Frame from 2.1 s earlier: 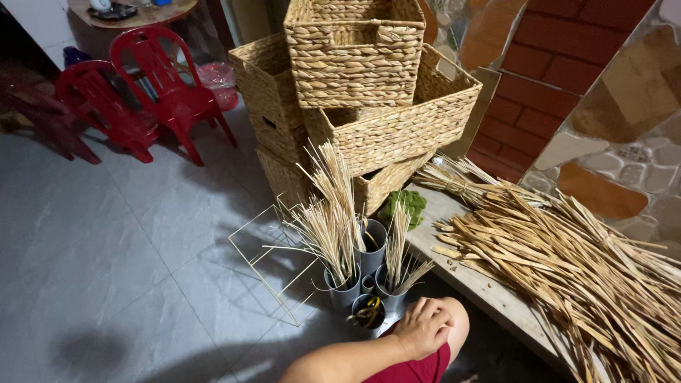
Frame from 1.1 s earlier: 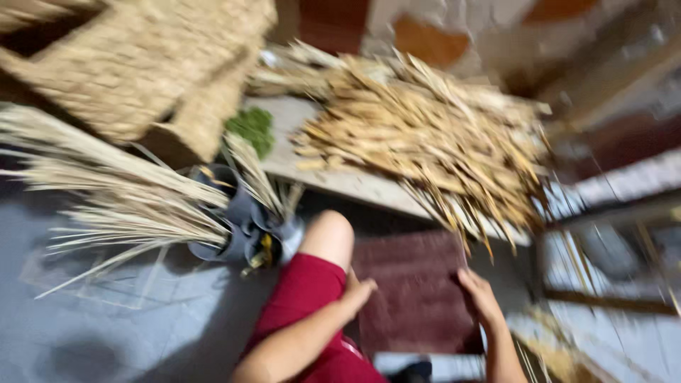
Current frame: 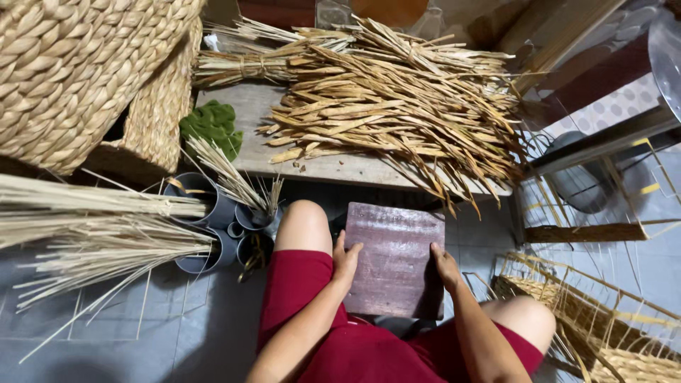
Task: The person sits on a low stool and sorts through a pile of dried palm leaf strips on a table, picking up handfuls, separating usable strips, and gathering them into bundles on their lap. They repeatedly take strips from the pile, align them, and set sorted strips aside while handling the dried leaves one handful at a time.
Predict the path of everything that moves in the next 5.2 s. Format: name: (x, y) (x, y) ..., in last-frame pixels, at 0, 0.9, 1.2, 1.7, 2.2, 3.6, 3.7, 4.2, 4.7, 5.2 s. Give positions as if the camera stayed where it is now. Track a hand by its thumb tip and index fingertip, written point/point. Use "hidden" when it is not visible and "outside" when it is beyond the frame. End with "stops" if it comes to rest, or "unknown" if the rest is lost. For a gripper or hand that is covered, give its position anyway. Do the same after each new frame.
left hand: (365, 239)/(344, 221) (352, 232)/(347, 222) (365, 214)/(361, 214) (364, 201)/(358, 202) (366, 158)/(365, 152) (352, 142)/(357, 145) (352, 142)/(357, 145) (373, 152)/(382, 170) (379, 153)/(386, 155) (387, 157)/(394, 162)
right hand: (427, 232)/(427, 242) (484, 263)/(480, 252) (516, 279)/(513, 268) (516, 301)/(515, 297) (425, 163)/(429, 139) (364, 108)/(371, 92) (362, 119)/(370, 100) (375, 119)/(378, 103) (375, 76)/(392, 45) (384, 80)/(400, 46)

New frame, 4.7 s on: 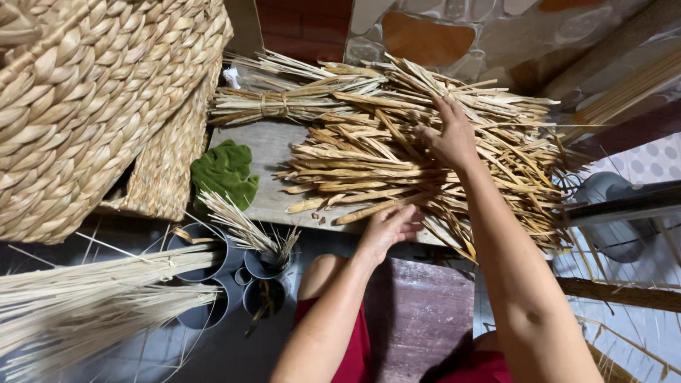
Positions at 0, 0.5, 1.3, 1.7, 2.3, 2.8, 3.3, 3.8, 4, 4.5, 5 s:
bundle of dried palm strips: hidden hidden (430, 174) (420, 221) (429, 265) (413, 293) (371, 272) (370, 261) (373, 261) (373, 262) (361, 265)
left hand: (411, 207)/(416, 207) (419, 212)/(425, 215) (405, 201)/(412, 181) (372, 200)/(394, 192) (416, 259)/(423, 224) (373, 243)/(402, 256) (325, 208)/(340, 210) (349, 211)/(353, 202) (351, 208)/(353, 197) (342, 215)/(350, 201) (331, 217)/(338, 209)
right hand: (412, 126)/(434, 92) (421, 129)/(441, 92) (435, 182)/(431, 165) (422, 230)/(423, 218) (416, 256)/(414, 238) (397, 292)/(398, 284) (415, 215)/(414, 201) (394, 167)/(398, 164) (396, 197)/(399, 194) (390, 267)/(392, 247) (406, 193)/(406, 173)

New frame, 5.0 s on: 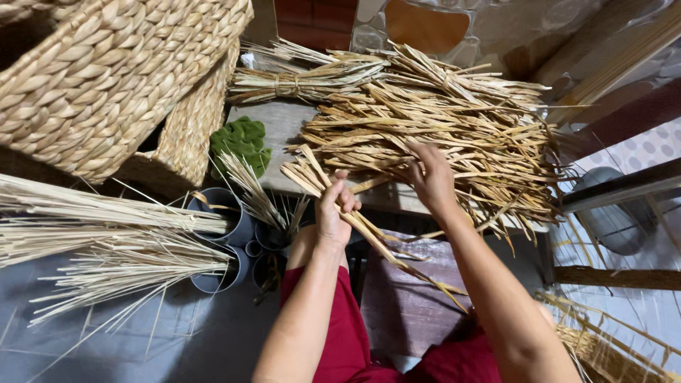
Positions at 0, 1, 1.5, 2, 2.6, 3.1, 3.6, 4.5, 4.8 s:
bundle of dried palm strips: (364, 227) (369, 226) (369, 230) (362, 229) (379, 225) (369, 218) (374, 229) (246, 322) (314, 322)
left hand: (337, 181)/(344, 175) (357, 184)/(362, 166) (350, 188)/(361, 181) (346, 181)/(354, 183) (370, 182)/(370, 175) (357, 177)/(360, 169) (370, 188)/(374, 185) (139, 292)/(173, 289) (296, 255)/(306, 256)
right hand: (407, 160)/(406, 141) (394, 221)/(399, 213) (385, 236)/(385, 233) (396, 149)/(411, 129) (392, 179)/(398, 171) (398, 227)/(399, 223) (388, 243)/(383, 219) (436, 258)/(433, 254) (449, 264)/(441, 259)

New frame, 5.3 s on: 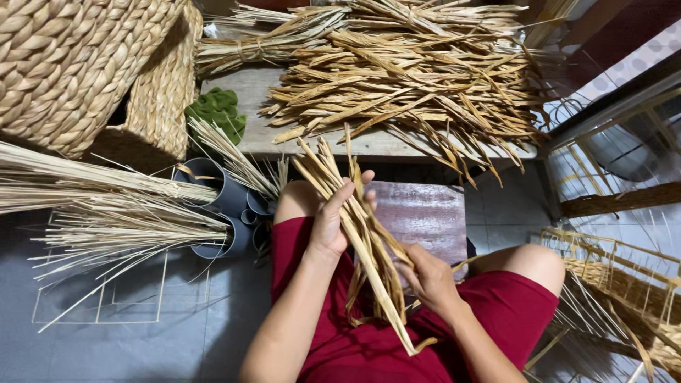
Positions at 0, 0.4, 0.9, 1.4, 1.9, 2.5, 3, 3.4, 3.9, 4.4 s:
bundle of dried palm strips: (365, 243) (347, 256) (358, 252) (347, 244) (354, 243) (339, 230) (329, 211) (429, 217) (414, 225) (416, 229)
left hand: (349, 185)/(356, 179) (354, 228)/(352, 219) (373, 234)/(373, 219) (349, 210)/(356, 199) (367, 215)/(366, 198) (348, 202)/(345, 185) (276, 195)/(277, 165) (367, 193)/(370, 188) (370, 201)/(369, 209) (384, 263)/(379, 249)
right hand: (398, 268)/(400, 248) (433, 230)/(420, 229) (382, 214)/(380, 211) (382, 240)/(377, 237) (391, 216)/(380, 209) (348, 255)/(357, 191) (426, 226)/(420, 203) (486, 227)/(495, 218) (470, 241)/(468, 238) (469, 239)/(471, 229)

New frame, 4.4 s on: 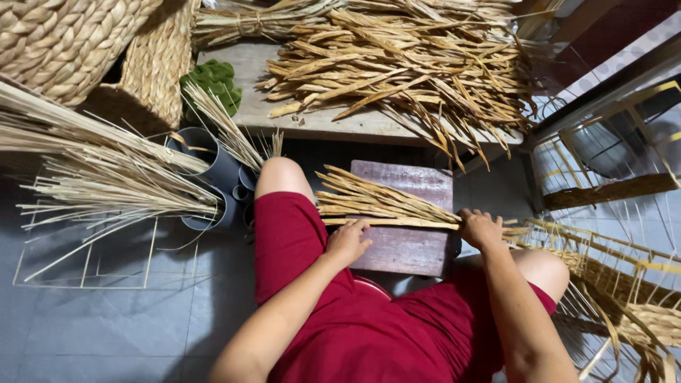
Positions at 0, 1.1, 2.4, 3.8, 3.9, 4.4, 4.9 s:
bundle of dried palm strips: hidden hidden (391, 69) (366, 175) (366, 175) (371, 190) (355, 187)
left hand: (372, 241)/(368, 228) (357, 166)/(358, 162) (369, 119)/(384, 105) (376, 165)/(395, 163) (376, 164)/(395, 166) (385, 171)/(401, 170) (356, 140)/(365, 147)
right hand: (455, 221)/(457, 213) (401, 107)/(416, 46) (390, 78)/(395, 65) (402, 78)/(384, 70) (399, 86)/(379, 80) (378, 115)/(360, 108) (374, 88)/(372, 74)

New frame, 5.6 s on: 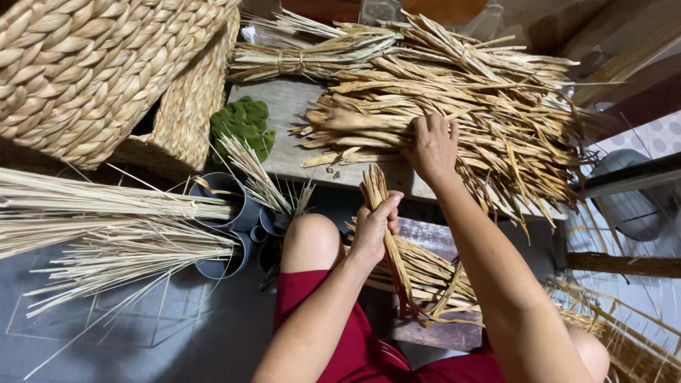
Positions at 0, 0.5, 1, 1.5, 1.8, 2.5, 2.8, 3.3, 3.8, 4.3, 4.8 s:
bundle of dried palm strips: (392, 245) (386, 232) (391, 230) (405, 226) (399, 220) (408, 223) (417, 248) (431, 258) (427, 275) (422, 248) (468, 276)
left hand: (397, 197)/(399, 198) (379, 185)/(383, 182) (388, 186)/(392, 176) (404, 181)/(408, 174) (398, 184)/(402, 176) (419, 212)/(422, 198) (430, 244)/(437, 218) (444, 263)/(455, 246) (448, 263)/(451, 248) (435, 237)/(439, 228) (395, 242)/(396, 232)
right hand: (403, 151)/(415, 122) (442, 126)/(445, 118) (477, 110)/(474, 99) (434, 177)/(430, 167) (426, 211)/(422, 199) (416, 241)/(414, 230) (477, 204)/(477, 161) (465, 200)/(443, 180) (429, 227)/(413, 209) (409, 289)/(428, 232) (517, 296)/(522, 282)

